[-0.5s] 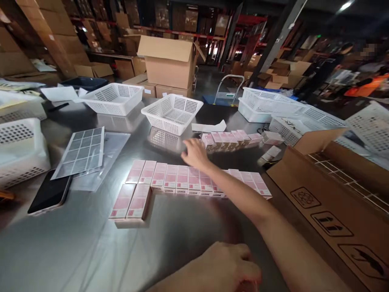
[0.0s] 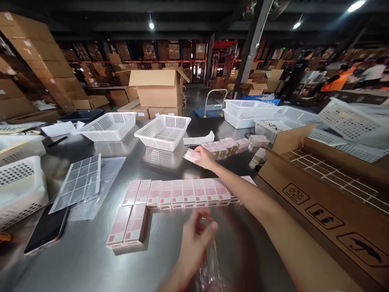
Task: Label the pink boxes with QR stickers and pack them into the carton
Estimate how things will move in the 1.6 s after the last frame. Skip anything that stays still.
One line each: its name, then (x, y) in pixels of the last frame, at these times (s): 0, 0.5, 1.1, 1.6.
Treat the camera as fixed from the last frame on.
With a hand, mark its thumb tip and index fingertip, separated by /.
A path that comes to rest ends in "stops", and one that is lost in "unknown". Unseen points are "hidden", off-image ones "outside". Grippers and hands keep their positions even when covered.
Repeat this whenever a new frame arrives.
pink box: (193, 156) (214, 215) (204, 216) (208, 212)
clear plastic wrap: (208, 260) (197, 260) (200, 229) (195, 228)
left hand: (213, 219)/(209, 213) (208, 214)/(197, 198) (199, 207)/(190, 197) (185, 200)/(183, 207)
right hand: (192, 161)/(192, 153) (225, 209)/(221, 209) (249, 227)/(247, 235) (227, 226)/(229, 227)

